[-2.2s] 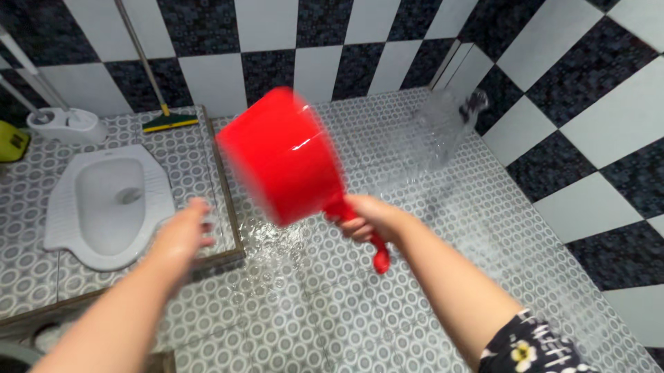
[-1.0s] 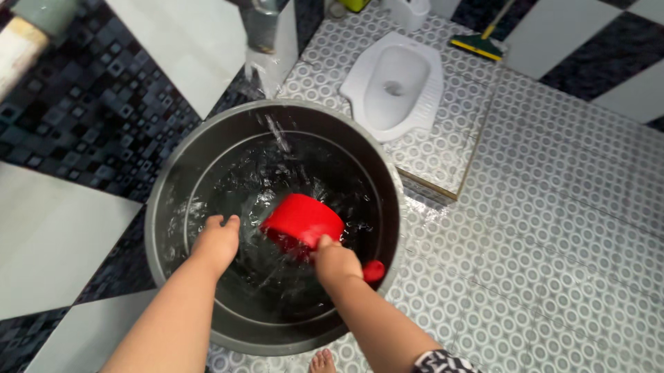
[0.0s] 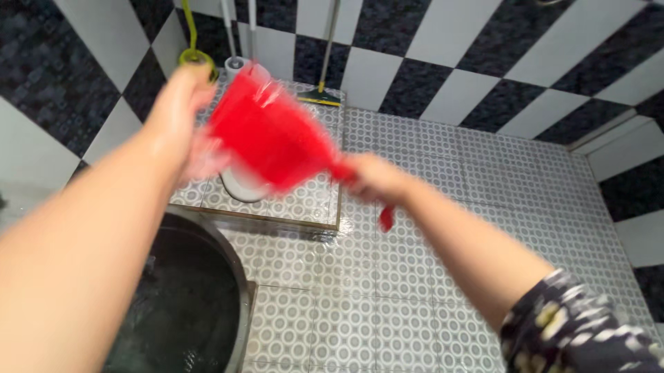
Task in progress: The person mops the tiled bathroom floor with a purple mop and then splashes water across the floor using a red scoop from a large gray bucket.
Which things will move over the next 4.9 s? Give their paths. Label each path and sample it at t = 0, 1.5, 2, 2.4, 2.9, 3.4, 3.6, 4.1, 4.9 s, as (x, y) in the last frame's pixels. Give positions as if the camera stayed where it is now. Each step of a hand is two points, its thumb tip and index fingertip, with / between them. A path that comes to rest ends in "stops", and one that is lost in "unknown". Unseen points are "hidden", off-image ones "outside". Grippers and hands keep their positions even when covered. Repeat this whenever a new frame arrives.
red plastic water scoop: (272, 133) (167, 318) outside (208, 243) (413, 146) (378, 115) (362, 75) (124, 271) (118, 318)
left hand: (206, 76)/(228, 90) (98, 349)/(92, 365) (49, 372)/outside (136, 274)/(131, 275) (228, 219)/(212, 221) (232, 202)/(215, 204) (216, 217)/(200, 218) (103, 313)/(82, 323) (14, 335)/(14, 347)
right hand: (343, 172)/(332, 181) (202, 336)/(204, 321) (143, 343)/(174, 356) (272, 253)/(272, 268) (405, 168)/(406, 171) (377, 148)/(383, 145) (370, 135)/(377, 124) (214, 267)/(206, 257) (195, 298)/(192, 306)

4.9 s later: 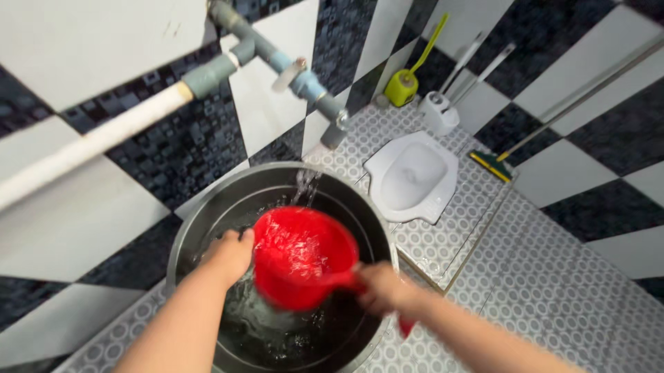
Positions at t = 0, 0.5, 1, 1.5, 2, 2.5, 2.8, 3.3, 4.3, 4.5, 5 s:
red plastic water scoop: (304, 257) (353, 189) (291, 240) (290, 302) (354, 280) (508, 313) (503, 309) (476, 334) (275, 288) (321, 212) (322, 255)
left hand: (251, 229)/(238, 233) (310, 214)/(297, 219) (256, 264)/(247, 252) (256, 284)/(239, 274) (290, 311)/(258, 303) (402, 326)/(374, 320) (414, 317)/(387, 310) (344, 369)/(334, 368) outside outside outside
right hand: (362, 279)/(352, 282) (406, 197)/(408, 218) (331, 260)/(334, 256) (319, 296)/(333, 310) (415, 273)/(424, 295) (556, 291)/(559, 303) (538, 299)/(542, 301) (514, 319)/(516, 304) (360, 270)/(354, 257) (363, 218)/(360, 205) (374, 244)/(372, 236)

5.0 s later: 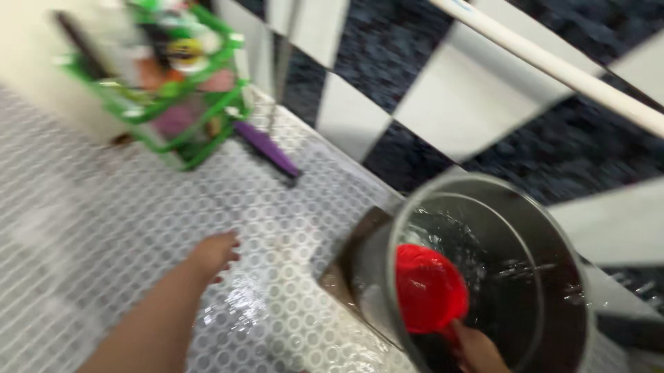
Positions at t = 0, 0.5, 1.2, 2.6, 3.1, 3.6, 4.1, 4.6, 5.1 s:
red plastic water scoop: (427, 289) (335, 229) outside (429, 289) (411, 272) (411, 272) (397, 276) (384, 288) (395, 286)
left hand: (233, 234)/(238, 245) (239, 213)/(243, 224) outside (357, 283)/(345, 226) (341, 267)/(332, 219) (348, 258)/(337, 213) (359, 254)/(346, 219) (360, 262)/(350, 216) (357, 260)/(346, 215)

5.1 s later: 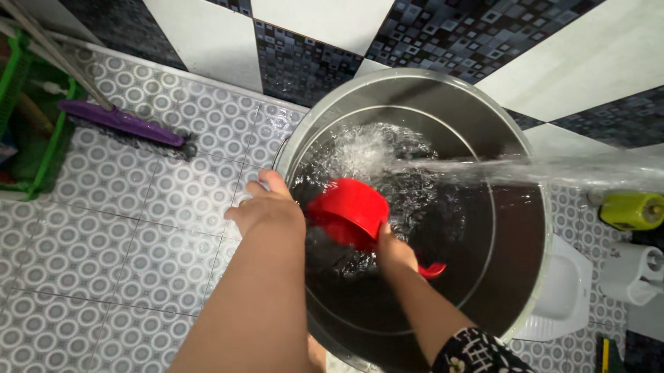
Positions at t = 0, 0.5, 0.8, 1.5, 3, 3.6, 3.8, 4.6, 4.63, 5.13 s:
red plastic water scoop: (350, 213) (384, 249) (413, 277) hidden (332, 234) (402, 234) (244, 231) hidden hidden outside
left hand: (286, 220)/(256, 169) (292, 240)/(270, 212) (274, 272)/(271, 272) unknown
right hand: (378, 242)/(387, 231) (437, 270)/(433, 277) (494, 317)/(493, 310) unknown

